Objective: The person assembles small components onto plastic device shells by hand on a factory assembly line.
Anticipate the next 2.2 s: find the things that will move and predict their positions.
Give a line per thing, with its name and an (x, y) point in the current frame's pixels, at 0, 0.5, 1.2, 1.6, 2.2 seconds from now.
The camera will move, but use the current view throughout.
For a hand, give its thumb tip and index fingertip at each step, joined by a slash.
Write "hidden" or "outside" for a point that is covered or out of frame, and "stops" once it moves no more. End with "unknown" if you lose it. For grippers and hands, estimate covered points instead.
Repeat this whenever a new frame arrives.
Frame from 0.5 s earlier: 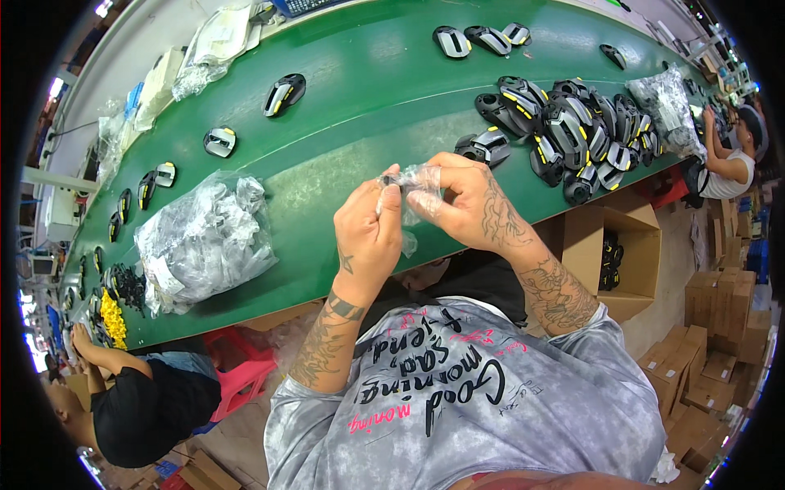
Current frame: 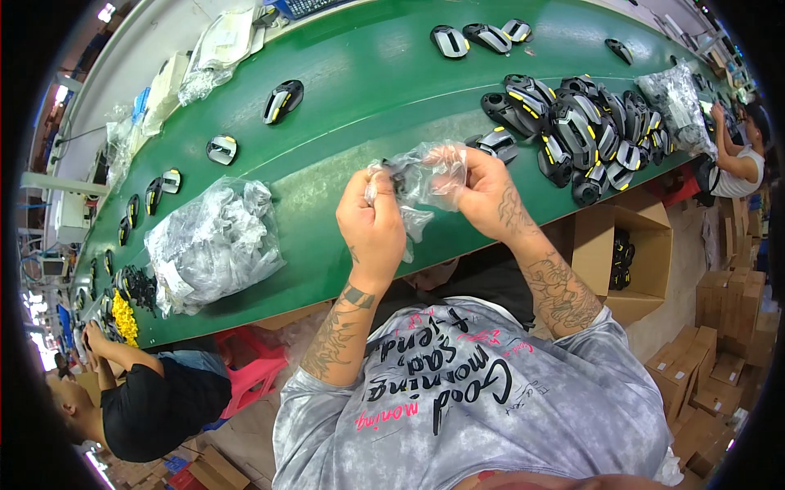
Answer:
small clear plastic bag: (423, 184) (418, 221) (400, 201) (417, 204) hidden
small black plastic component: (395, 179) (408, 219) (437, 170) (434, 144) (448, 198)
left hand: (381, 174)/(389, 178) (399, 181)/(401, 202) (382, 187)/(364, 210) (414, 198)/(385, 146) (262, 114)/(229, 121)
right hand: (433, 182)/(422, 167) (421, 212)/(430, 201) (447, 182)/(440, 164) (447, 151)/(446, 136) (453, 183)/(449, 182)

